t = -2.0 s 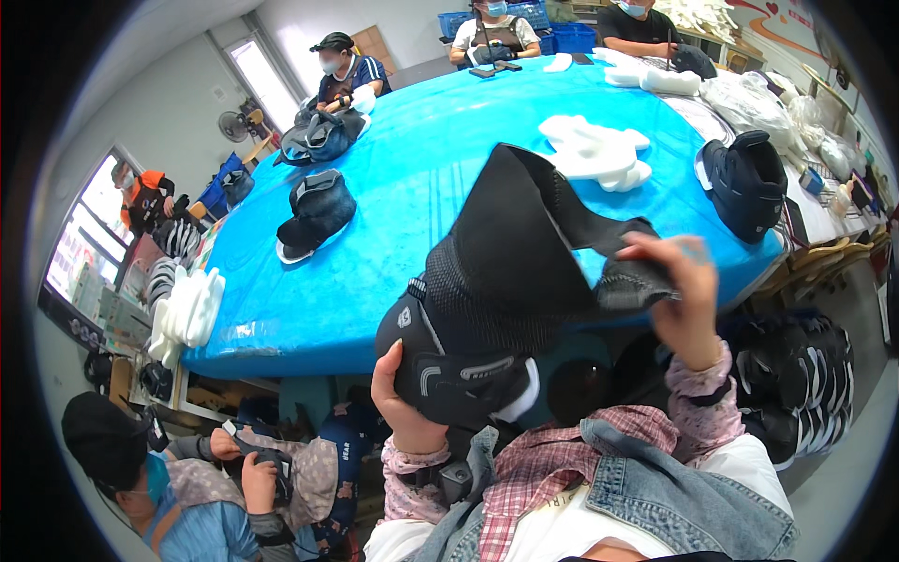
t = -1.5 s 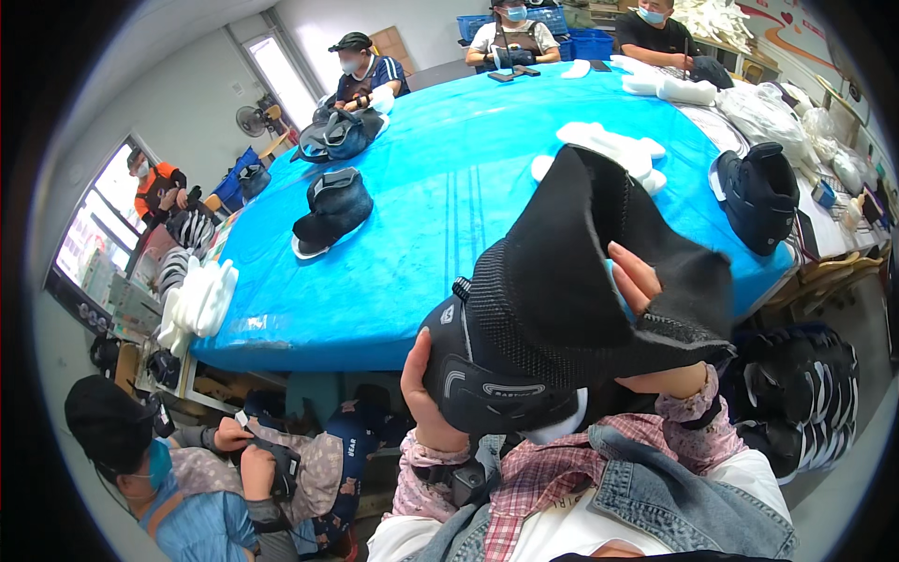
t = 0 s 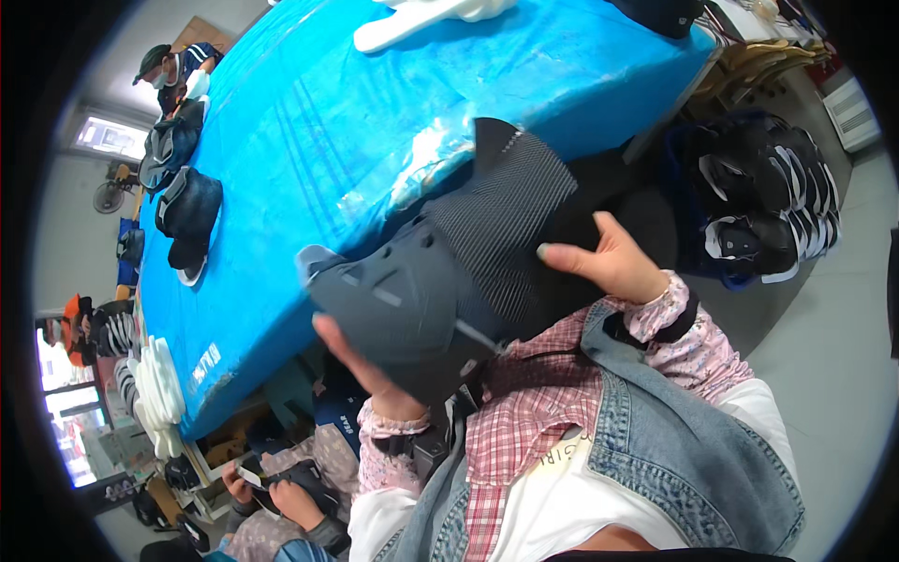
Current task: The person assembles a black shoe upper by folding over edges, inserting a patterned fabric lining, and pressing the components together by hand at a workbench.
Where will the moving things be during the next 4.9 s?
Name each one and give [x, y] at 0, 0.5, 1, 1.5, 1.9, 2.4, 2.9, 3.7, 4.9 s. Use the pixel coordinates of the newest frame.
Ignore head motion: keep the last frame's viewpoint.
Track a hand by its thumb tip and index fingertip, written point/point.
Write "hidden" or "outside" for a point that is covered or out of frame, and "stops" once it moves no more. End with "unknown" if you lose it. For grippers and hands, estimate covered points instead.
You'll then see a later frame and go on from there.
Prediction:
black shoe upper with mesh lining: [449, 274] [477, 355] [472, 278] [479, 256] [481, 257] [481, 264] [489, 263] [496, 256] [511, 257]
left hand: [311, 331]/[370, 268] [427, 471]/[419, 387] [439, 328]/[452, 254] [457, 276]/[482, 235] [456, 279]/[486, 240] [462, 291]/[492, 249] [449, 272]/[495, 231] [454, 270]/[492, 233] [439, 272]/[471, 232]
right hand: [548, 247]/[532, 232] [495, 288]/[487, 283] [536, 192]/[527, 191] [517, 182]/[516, 194] [511, 180]/[516, 192] [527, 172]/[524, 195] [516, 191]/[522, 189] [523, 173]/[526, 174] [602, 186]/[600, 185]

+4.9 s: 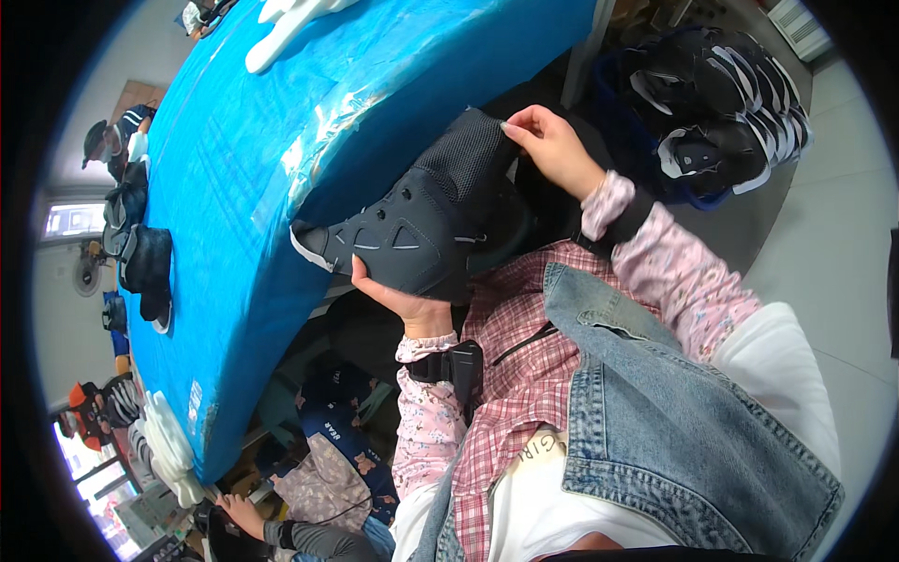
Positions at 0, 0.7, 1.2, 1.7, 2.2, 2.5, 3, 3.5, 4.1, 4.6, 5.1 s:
black shoe upper with mesh lining: [424, 225] [396, 225] [425, 221] [431, 220] [424, 232] [437, 236] [437, 223] [433, 224] [427, 220] stops
left hand: [354, 259]/[379, 212] [384, 258]/[414, 215] [362, 227]/[401, 189] [350, 220]/[396, 186] [393, 247]/[418, 228] [409, 249]/[432, 232] [409, 237]/[435, 218] [397, 242]/[430, 220] [397, 236]/[425, 213] [391, 224]/[429, 201] [412, 229]/[438, 208]
right hand: [506, 126]/[507, 127] [431, 95]/[443, 98] [411, 138]/[419, 132] [425, 148]/[438, 144] [426, 161]/[436, 158] [443, 175]/[440, 167] [449, 162]/[455, 157] [447, 158]/[448, 152] [431, 143]/[429, 135] [431, 146]/[436, 144] [428, 145]/[448, 130]

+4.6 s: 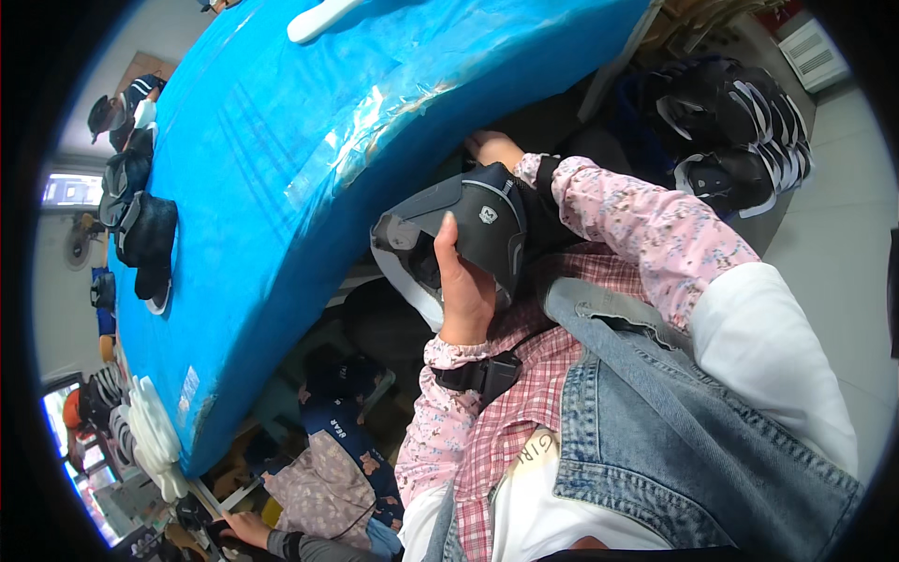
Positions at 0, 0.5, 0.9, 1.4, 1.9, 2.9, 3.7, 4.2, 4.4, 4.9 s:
black shoe upper with mesh lining: [464, 218] [476, 215] [457, 234] [464, 231] [469, 230] [469, 238] [471, 225] [473, 239] [473, 241] [476, 250]
left hand: [443, 220]/[478, 200] [473, 227]/[492, 208] [452, 243]/[464, 216] [457, 243]/[477, 222] [460, 233]/[475, 223] [444, 242]/[465, 215] [490, 229]/[507, 214] [445, 239]/[480, 215] [425, 240]/[460, 213] [409, 244]/[444, 216]
right hand: [461, 146]/[463, 145] [470, 145]/[487, 133] [436, 159]/[448, 156] [463, 177]/[456, 173] [464, 160]/[462, 154] [475, 183]/[476, 177] [474, 157]/[492, 151] [453, 164]/[461, 158] [446, 162]/[456, 151] [451, 171]/[457, 162]

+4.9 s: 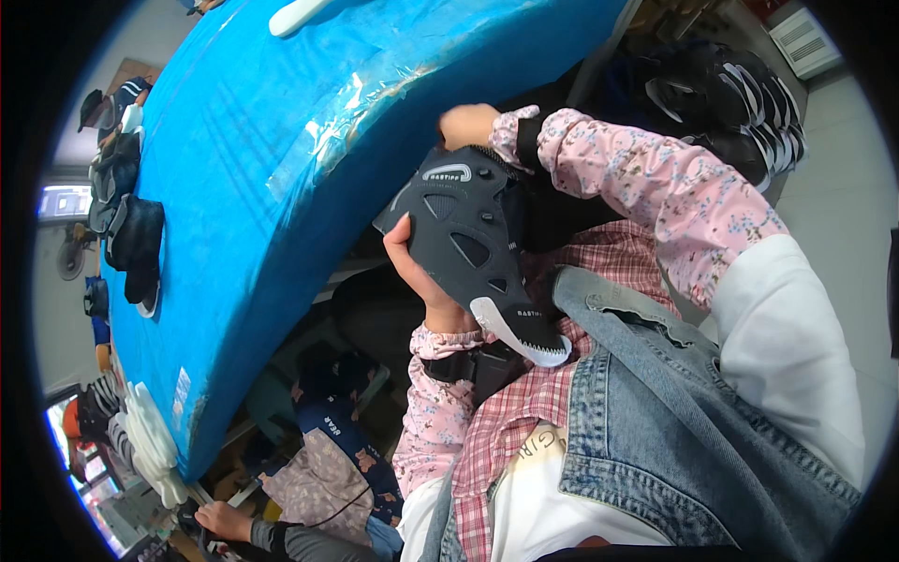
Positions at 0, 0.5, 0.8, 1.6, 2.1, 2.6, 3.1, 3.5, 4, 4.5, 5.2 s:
black shoe upper with mesh lining: [471, 232] [474, 234] [479, 237] [484, 235] [530, 204] [491, 237] [472, 231] [468, 240] [461, 220] [470, 221] [167, 20]
left hand: [400, 223]/[436, 193] [404, 222]/[435, 195] [405, 222]/[435, 195] [413, 204]/[448, 189] [409, 191]/[447, 153] [419, 220]/[452, 193] [415, 220]/[445, 197] [415, 235]/[444, 209] [381, 196]/[414, 191] [406, 208]/[429, 205] [395, 201]/[383, 161]
right hand: [445, 152]/[451, 144] [452, 154]/[458, 144] [472, 163]/[470, 149] [465, 143]/[470, 135] [542, 84]/[549, 71] [461, 134]/[470, 131] [454, 120]/[468, 124] [445, 165]/[454, 153] [480, 127]/[505, 130] [497, 119]/[499, 144] unknown

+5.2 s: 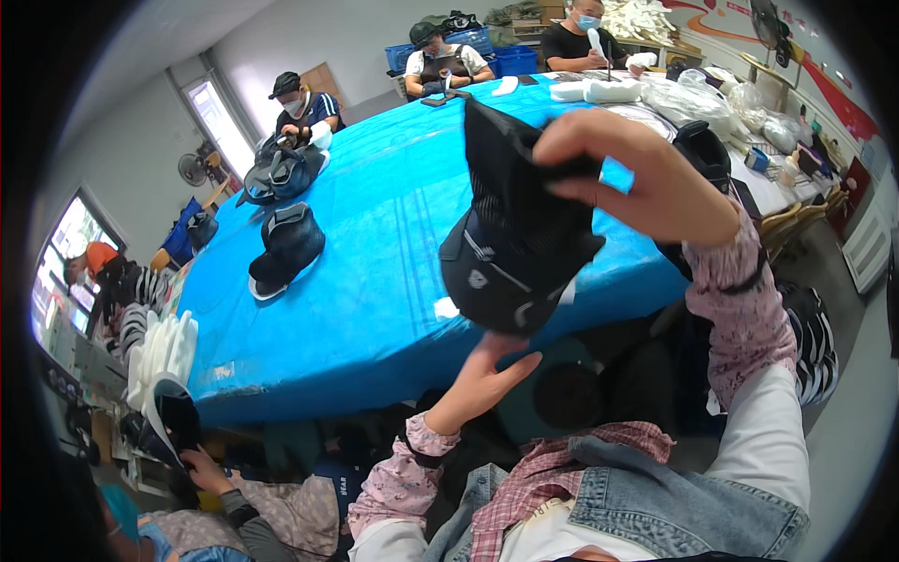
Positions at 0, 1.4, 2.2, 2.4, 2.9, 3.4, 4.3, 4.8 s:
black shoe upper with mesh lining: [520, 225] [502, 268] [566, 266] [579, 238] [622, 241] [641, 228] [568, 206] [591, 251]
left hand: [530, 364]/[532, 337] [539, 237]/[545, 216] [511, 305]/[505, 285] [394, 236]/[414, 222] [579, 141]/[558, 149] [643, 254]/[618, 196] [598, 233]/[559, 238] [558, 212]/[540, 224]
right hand: [571, 191]/[557, 166] [621, 300]/[602, 289] [660, 300]/[621, 257] [660, 290]/[640, 266] [673, 316]/[655, 261] [667, 286]/[635, 262] [645, 273]/[619, 230] [631, 270]/[608, 252]

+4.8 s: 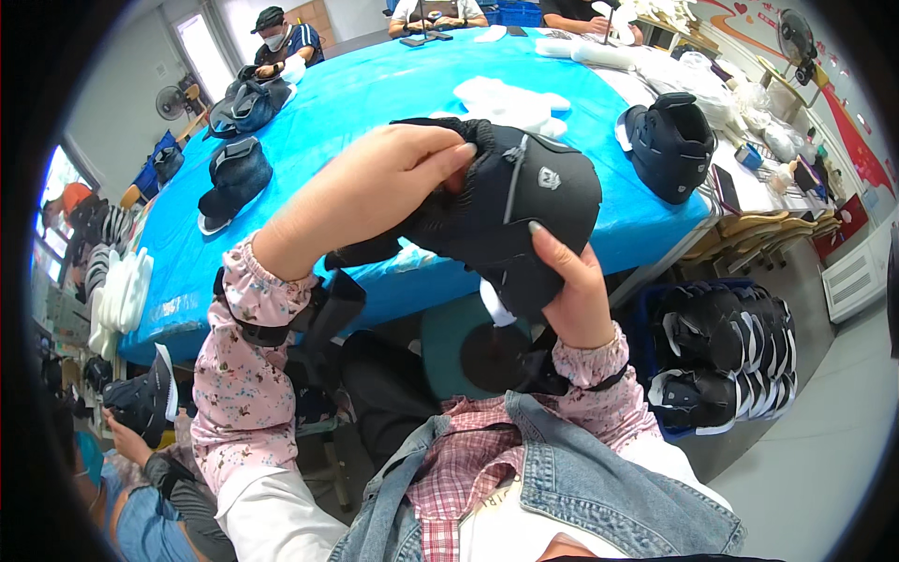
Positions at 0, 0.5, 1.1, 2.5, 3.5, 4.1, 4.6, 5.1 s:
black shoe upper with mesh lining: [499, 204] [508, 207] [508, 215] [488, 201] [376, 166] [381, 164] [389, 179] [401, 181]
left hand: [458, 156]/[446, 169] [457, 185]/[468, 186] [456, 114]/[453, 85] [489, 260]/[471, 236] [375, 219]/[388, 181] [387, 212]/[382, 191] [391, 233]/[390, 212] [405, 217]/[394, 198]
right hand: [545, 232]/[524, 208] [581, 243]/[540, 234] [580, 253]/[536, 247] [508, 253]/[501, 220] [409, 233]/[416, 200] [399, 214]/[413, 194] [412, 232]/[407, 209] [410, 217]/[407, 193]

